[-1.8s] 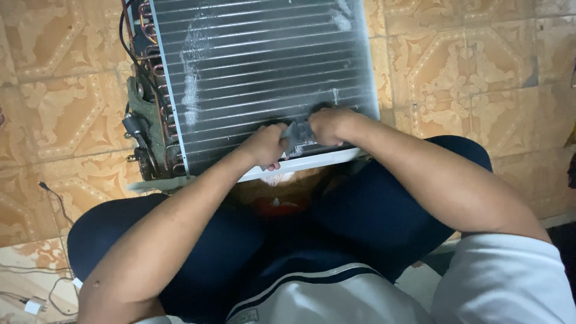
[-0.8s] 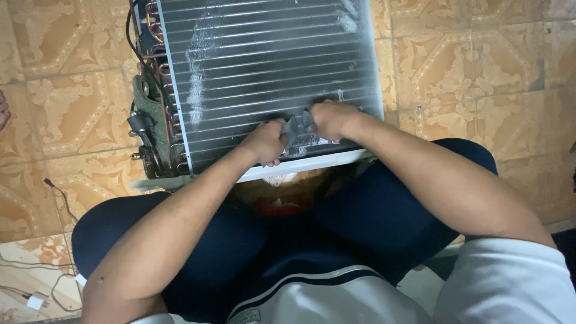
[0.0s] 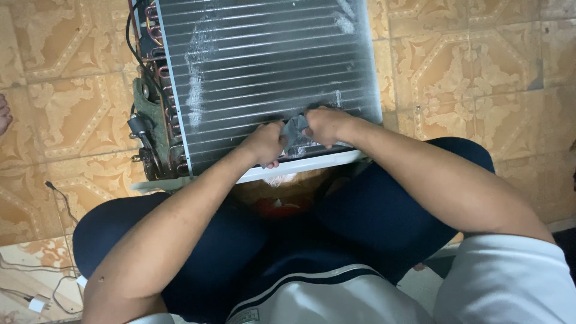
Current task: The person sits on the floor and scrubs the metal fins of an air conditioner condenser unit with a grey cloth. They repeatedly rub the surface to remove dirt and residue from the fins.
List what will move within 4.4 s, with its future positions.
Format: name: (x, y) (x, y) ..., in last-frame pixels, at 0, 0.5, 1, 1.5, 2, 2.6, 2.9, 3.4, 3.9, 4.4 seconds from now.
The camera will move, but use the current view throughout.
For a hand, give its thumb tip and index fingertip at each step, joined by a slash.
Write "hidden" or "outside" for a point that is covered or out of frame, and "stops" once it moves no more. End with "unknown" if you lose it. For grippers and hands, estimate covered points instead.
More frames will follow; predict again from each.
grey flat scraper piece: (289, 131) (287, 126) (286, 130) (288, 131) (287, 116) (287, 132) (286, 131) (291, 126) (283, 118) (282, 116)
grey flat scraper piece: (301, 122) (302, 117) (304, 122) (303, 123) (305, 113) (311, 121) (309, 120) (305, 118) (307, 109) (309, 103)
left hand: (282, 141)/(283, 134) (282, 134)/(282, 124) (278, 137)/(279, 125) (280, 139)/(281, 127) (282, 124)/(283, 114) (281, 139)/(282, 127) (280, 138)/(281, 127) (286, 133)/(287, 125) (279, 126)/(280, 120) (276, 125)/(276, 116)
right hand: (307, 134)/(316, 139) (308, 127)/(314, 127) (311, 131)/(320, 137) (309, 132)/(315, 134) (311, 124)/(317, 123) (326, 130)/(332, 135) (321, 130)/(328, 135) (320, 126)/(326, 134) (315, 114)/(323, 120) (320, 108)/(329, 110)

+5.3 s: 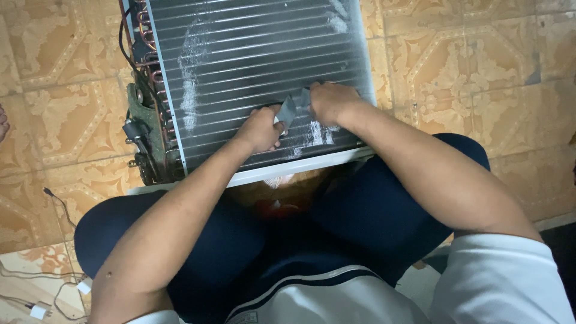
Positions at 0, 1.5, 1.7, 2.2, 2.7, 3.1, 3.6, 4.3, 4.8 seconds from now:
grey flat scraper piece: (286, 112) (286, 112) (286, 112) (282, 103) (280, 112) (285, 107) (274, 136) (282, 143) (285, 135)
grey flat scraper piece: (304, 99) (299, 104) (298, 105) (299, 95) (316, 86) (316, 83) (329, 134) (321, 130) (317, 135)
left hand: (282, 125)/(282, 112) (281, 125)/(280, 113) (282, 125)/(281, 112) (275, 116)/(274, 103) (274, 123)/(274, 110) (279, 120)/(280, 105) (258, 147)/(266, 138) (259, 150)/(269, 143) (266, 140)/(270, 136)
right hand: (316, 108)/(319, 98) (310, 115)/(315, 114) (309, 116)/(312, 114) (314, 107)/(315, 102) (333, 109)/(335, 93) (340, 106)/(319, 71) (347, 144)/(339, 134) (340, 136)/(325, 126) (330, 144)/(331, 135)

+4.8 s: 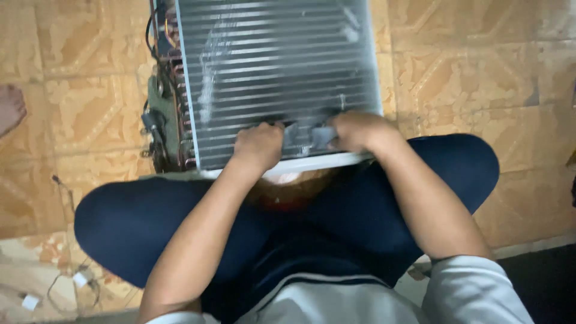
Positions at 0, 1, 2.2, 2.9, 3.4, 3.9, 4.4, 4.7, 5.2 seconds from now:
grey flat scraper piece: (291, 135) (294, 135) (288, 125) (293, 126) (294, 128) (293, 128) (294, 128) (294, 130) (289, 122)
grey flat scraper piece: (322, 136) (313, 126) (316, 123) (312, 123) (309, 124) (307, 125) (304, 126) (305, 126) (313, 122)
left hand: (272, 139)/(275, 135) (283, 149)/(279, 132) (269, 139)/(273, 118) (281, 147)/(280, 122) (279, 141)/(279, 143) (280, 142)/(280, 129) (282, 142)/(282, 128) (290, 150)/(286, 127) (287, 144)/(282, 118)
right hand: (334, 146)/(335, 137) (323, 138)/(322, 128) (330, 138)/(329, 119) (321, 141)/(324, 117) (319, 141)/(322, 118) (317, 142)/(319, 122) (315, 140)/(315, 119) (312, 143)/(315, 117) (325, 136)/(326, 116)

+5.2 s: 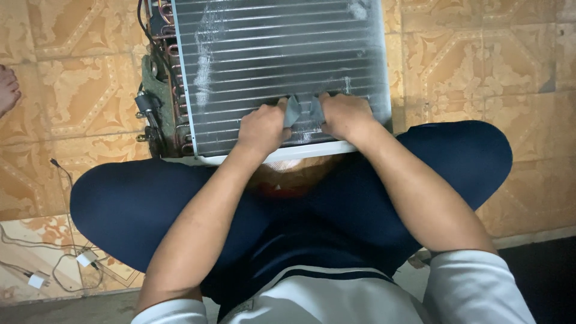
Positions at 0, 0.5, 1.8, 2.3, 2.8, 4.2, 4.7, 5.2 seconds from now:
grey flat scraper piece: (292, 110) (298, 116) (297, 116) (302, 122) (298, 121) (301, 121) (300, 120) (301, 109)
grey flat scraper piece: (317, 110) (312, 113) (310, 114) (310, 119) (310, 118) stops
left hand: (289, 133)/(284, 106) (288, 139)/(287, 113) (288, 137)/(285, 112) (288, 139)/(290, 127) (296, 137)/(288, 124) (293, 133)/(295, 124) (296, 137)/(298, 127) (298, 120)/(301, 104)
right hand: (329, 125)/(330, 104) (324, 129)/(324, 106) (320, 129)/(323, 111) (322, 129)/(322, 113) (327, 121)/(321, 111) (327, 123)/(321, 110) (324, 123)/(320, 118) (318, 130)/(317, 112)

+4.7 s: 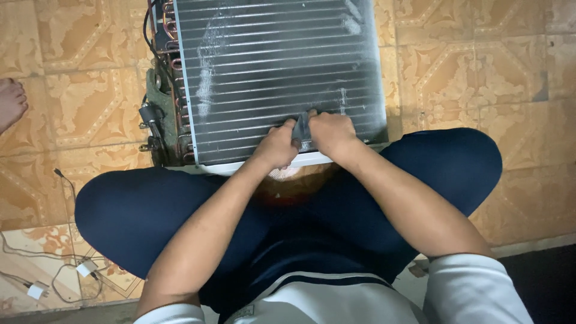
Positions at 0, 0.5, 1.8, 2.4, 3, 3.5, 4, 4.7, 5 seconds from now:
grey flat scraper piece: (306, 124) (308, 121) (309, 120) (309, 126) (307, 124) (307, 124) (308, 127) (318, 124) (320, 124)
left hand: (294, 143)/(296, 133) (296, 126)/(299, 111) (295, 139)/(295, 125) (294, 143)/(294, 134) (296, 144)/(296, 135) (297, 144)/(297, 135) (298, 143)/(301, 133) (287, 134)/(289, 118) (285, 136)/(287, 119)

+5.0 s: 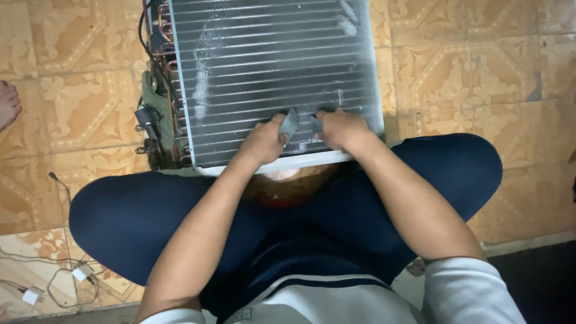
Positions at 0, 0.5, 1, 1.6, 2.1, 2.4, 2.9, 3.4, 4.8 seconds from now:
grey flat scraper piece: (289, 122) (288, 130) (289, 138) stops
grey flat scraper piece: (316, 124) (317, 121) (304, 133) stops
left hand: (281, 136)/(283, 120) (279, 141)/(281, 130) (280, 155)/(282, 152) (283, 155)/(281, 141) (291, 158)/(285, 144) (290, 157)/(285, 144) (291, 158)/(286, 144) (294, 159)/(289, 144) (287, 154)/(290, 149)
right hand: (321, 135)/(322, 123) (322, 133)/(329, 126) (309, 144)/(316, 143) (309, 146)/(319, 152) (307, 146)/(317, 155) (308, 146)/(317, 154) (307, 146)/(316, 155) (313, 147)/(317, 156) (307, 145)/(310, 148)

